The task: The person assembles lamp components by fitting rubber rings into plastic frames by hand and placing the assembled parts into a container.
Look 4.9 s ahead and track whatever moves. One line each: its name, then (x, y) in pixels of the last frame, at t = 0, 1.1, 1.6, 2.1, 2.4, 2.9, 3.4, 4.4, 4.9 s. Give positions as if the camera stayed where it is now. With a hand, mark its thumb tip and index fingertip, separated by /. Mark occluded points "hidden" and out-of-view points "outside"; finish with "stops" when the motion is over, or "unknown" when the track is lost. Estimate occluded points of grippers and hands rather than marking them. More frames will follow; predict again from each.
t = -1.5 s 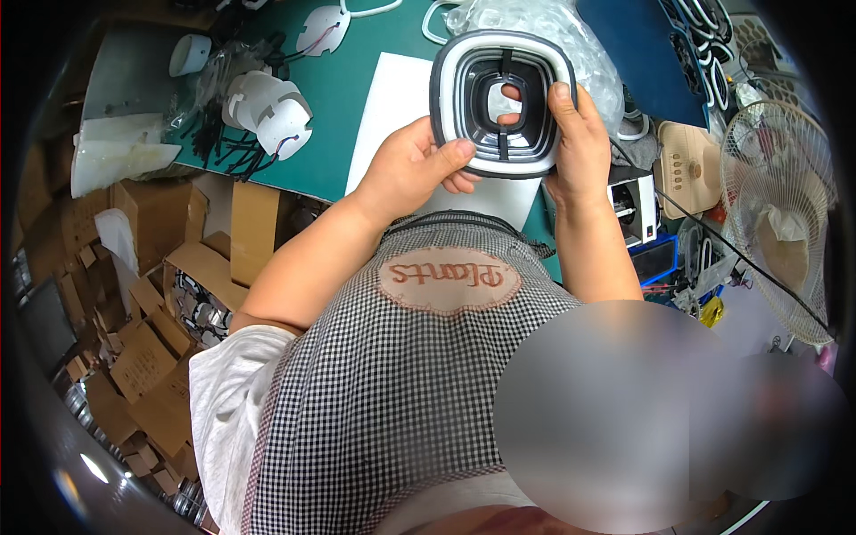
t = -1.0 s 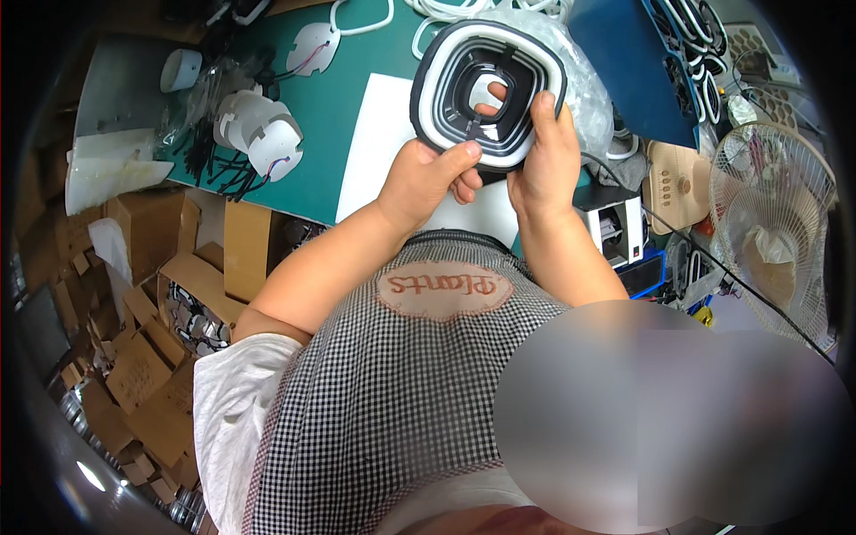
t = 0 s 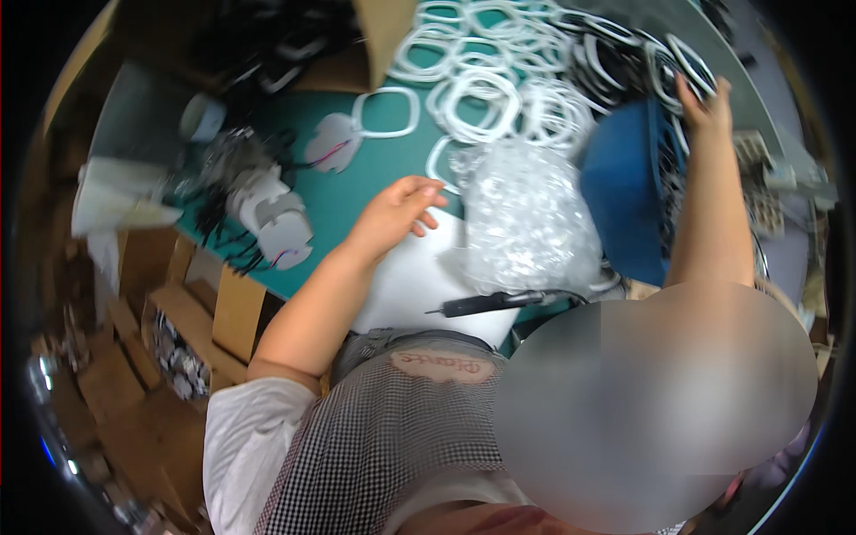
black lamp frame with fitted white ring: (691, 67) (662, 66) (662, 66) (662, 66) hidden hidden hidden hidden hidden
black plastic lamp frame: hidden (326, 95) (464, 215) (483, 228) (473, 264) (462, 281) (465, 280) (494, 274) (479, 287)
white rubber ring: (387, 112) (387, 112) (379, 117) (437, 232) (447, 266) (457, 286) (460, 285) (495, 276) (479, 291)
left hand: (420, 186)/(429, 186) (311, 97)/(305, 95) (393, 146)/(386, 133) (451, 221)/(448, 220) (485, 270)/(478, 266) (435, 254)/(423, 253) (435, 252)/(428, 255) (456, 307)/(457, 299) (458, 265)/(462, 246)
right hand: (702, 70)/(686, 67) (480, 219)/(477, 190) (485, 220)/(476, 211) (507, 250)/(511, 216) (474, 292)/(498, 247) unknown

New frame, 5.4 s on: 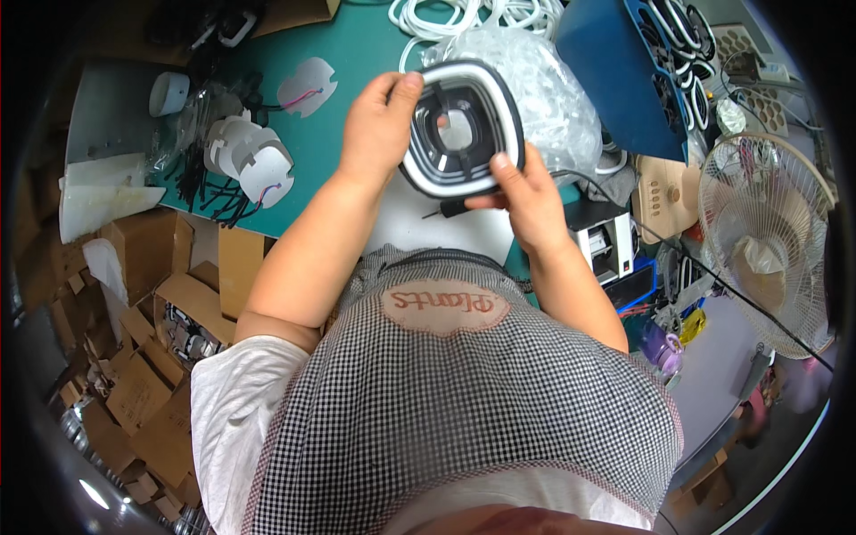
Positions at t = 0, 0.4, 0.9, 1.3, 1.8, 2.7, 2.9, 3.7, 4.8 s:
black plastic lamp frame: (460, 128) (457, 119) outside outside outside outside outside hidden hidden
white rubber ring: (460, 128) (457, 119) outside outside outside outside outside hidden hidden
black plastic lamp frame: hidden hidden hidden hidden (224, 34) (477, 141) (493, 137) (521, 142) (488, 207)
white rubber ring: hidden (440, 4) (440, 4) (440, 4) (440, 4) (440, 4) (441, 5) (446, 109) (488, 213)
left hand: (419, 77)/(426, 84) (468, 65)/(438, 62) (399, 22)/(385, 16) (319, 39)/(307, 37) (257, 44)/(239, 26) (429, 47)/(434, 31) (431, 38)/(440, 22) (389, 50)/(412, 59) (503, 162)/(492, 151)
right hand: (502, 150)/(496, 133) (484, 134)/(486, 124) outside outside (564, 61)/(550, 47) (501, 141)/(483, 141) (519, 147)/(501, 144) (570, 151)/(535, 139) (526, 195)/(514, 176)

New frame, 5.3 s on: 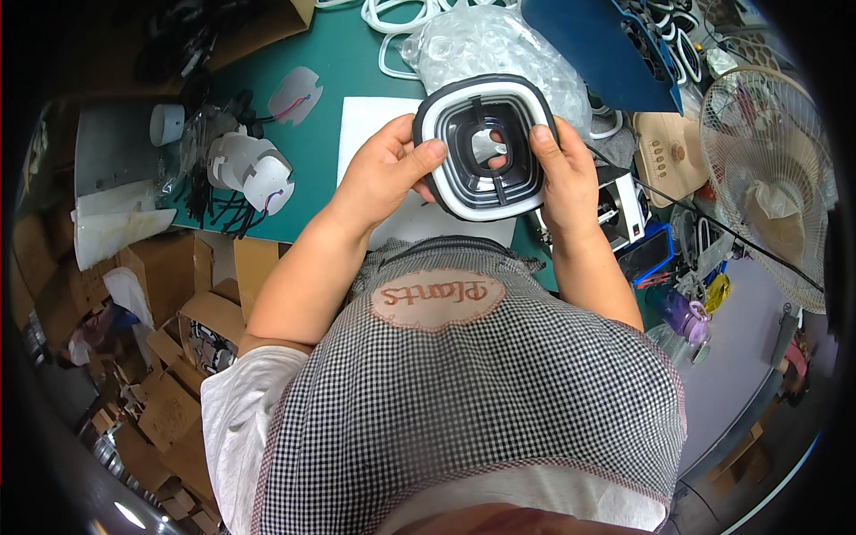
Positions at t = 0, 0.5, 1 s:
black plastic lamp frame: (487, 146) (496, 115) (467, 57)
white rubber ring: (487, 150) (496, 115) (467, 56)
left hand: (443, 141)/(448, 129) (476, 162)/(477, 163) (451, 108)/(457, 110)
right hand: (537, 123)/(515, 115) (551, 102)/(526, 95) (518, 53)/(498, 48)

